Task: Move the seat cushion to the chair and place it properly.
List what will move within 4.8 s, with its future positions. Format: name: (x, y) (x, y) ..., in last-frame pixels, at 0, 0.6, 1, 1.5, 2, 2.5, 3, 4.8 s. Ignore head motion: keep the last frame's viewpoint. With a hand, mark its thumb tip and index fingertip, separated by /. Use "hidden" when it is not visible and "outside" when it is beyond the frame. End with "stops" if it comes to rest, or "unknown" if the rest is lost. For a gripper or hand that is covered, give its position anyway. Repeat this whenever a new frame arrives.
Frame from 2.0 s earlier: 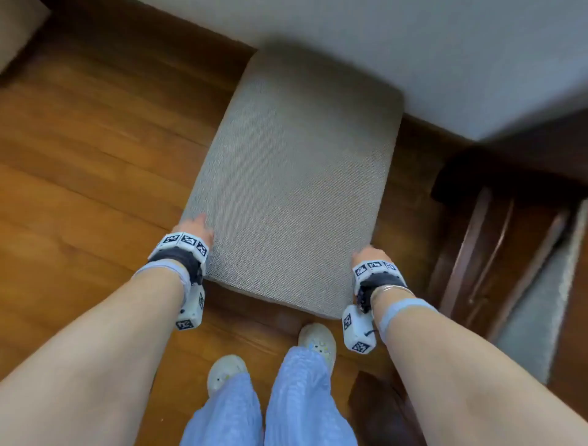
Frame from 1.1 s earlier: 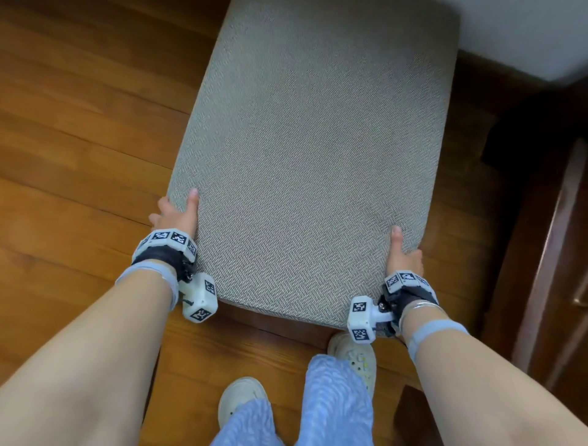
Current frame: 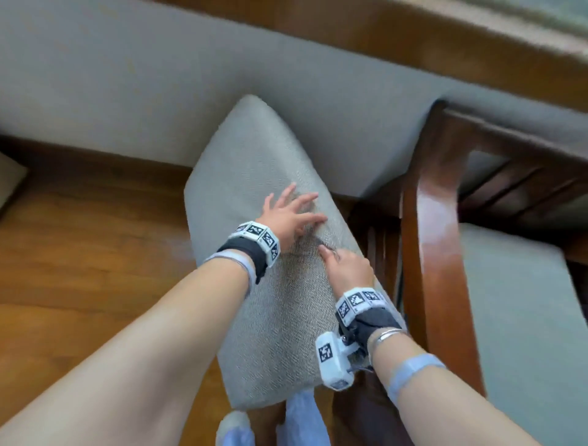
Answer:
grey herringbone cushion: (274, 257) (530, 157) outside (562, 302) (530, 303) (587, 317) outside outside
left hand: (291, 232)/(325, 216) outside outside outside (518, 271)/(481, 249) outside/(536, 281) outside outside/(525, 254)
right hand: (321, 245)/(331, 260) outside outside outside outside outside outside outside

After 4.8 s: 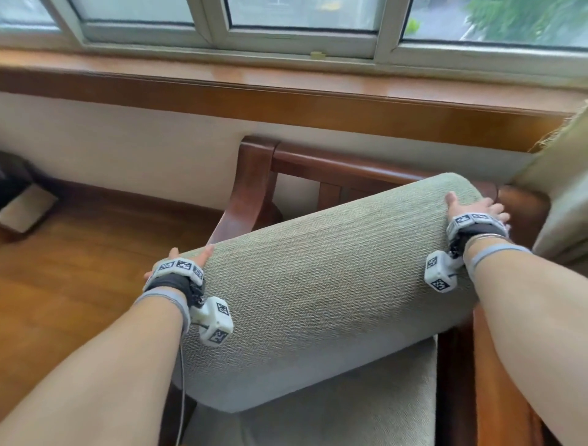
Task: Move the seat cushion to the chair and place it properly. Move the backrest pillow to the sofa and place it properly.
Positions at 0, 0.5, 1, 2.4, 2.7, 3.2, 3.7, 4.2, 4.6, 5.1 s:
grey herringbone cushion: (331, 290) (351, 271) (366, 225) (360, 212) (358, 211) (366, 221) (366, 221) (366, 221) hidden hidden
left hand: (216, 243)/(178, 250) (242, 190)/(216, 193) (283, 137)/(264, 124) (344, 173)/(332, 144) (344, 181)/(341, 146) (393, 198)/(396, 196) outside unknown
right hand: (451, 193)/(489, 206) (522, 242)/(519, 241) (587, 239)/(583, 245) (447, 180)/(464, 176) (429, 177)/(451, 169) (478, 235)/(473, 244) outside unknown

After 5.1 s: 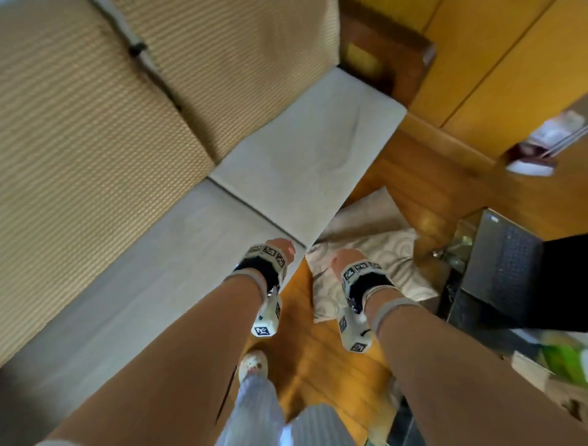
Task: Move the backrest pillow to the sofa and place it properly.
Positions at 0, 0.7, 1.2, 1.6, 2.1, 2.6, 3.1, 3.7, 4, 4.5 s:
beige swirl-patterned pillow: (366, 219) (366, 219) (366, 219) (375, 215) (389, 209) (371, 105) (186, 141) (153, 181) (122, 207) (94, 263)
beige swirl-patterned pillow: (377, 271) (377, 271) (377, 271) (377, 259) (388, 248) (392, 173) (305, 117) (276, 111) stops
left hand: (289, 252)/(290, 248) (352, 216)/(351, 219) (346, 226)/(343, 223) unknown
right hand: (338, 266)/(337, 261) (381, 245)/(377, 237) (355, 250)/(359, 231) (355, 249)/(359, 243) (383, 238)/(380, 239) (410, 131)/(401, 135) (301, 69)/(297, 52) (200, 87)/(164, 70) (149, 90)/(135, 87) (102, 157)/(102, 162)

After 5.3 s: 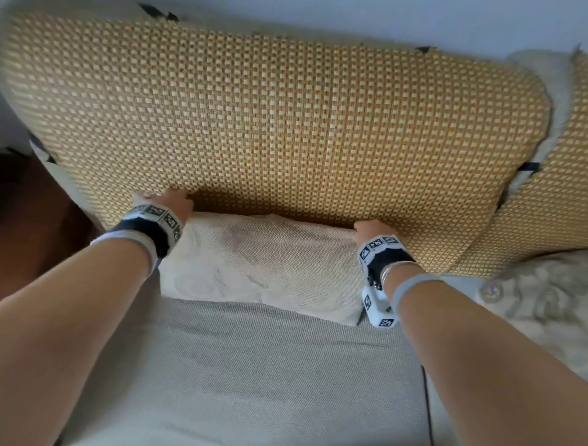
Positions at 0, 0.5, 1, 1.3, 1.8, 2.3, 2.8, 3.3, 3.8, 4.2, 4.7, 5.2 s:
beige swirl-patterned pillow: (259, 265) (261, 265) (508, 288) stops
beige swirl-patterned pillow: (542, 303) (542, 303) (542, 303) (542, 303) (542, 303) (552, 320) outside outside outside outside outside outside
left hand: (171, 228)/(181, 210) (190, 233)/(200, 212) (293, 222)/(306, 210) (422, 240)/(417, 235) (538, 300)/(513, 265) (513, 313)/(489, 270) (575, 273)/(565, 264) (583, 273)/(575, 242) (581, 253)/(573, 251) outside/(578, 244) (587, 242)/(574, 243) outside/(587, 232)
right hand: (365, 240)/(358, 239) (364, 238)/(356, 231) (411, 250)/(419, 251) (534, 300)/(543, 290) outside outside outside outside outside outside outside outside

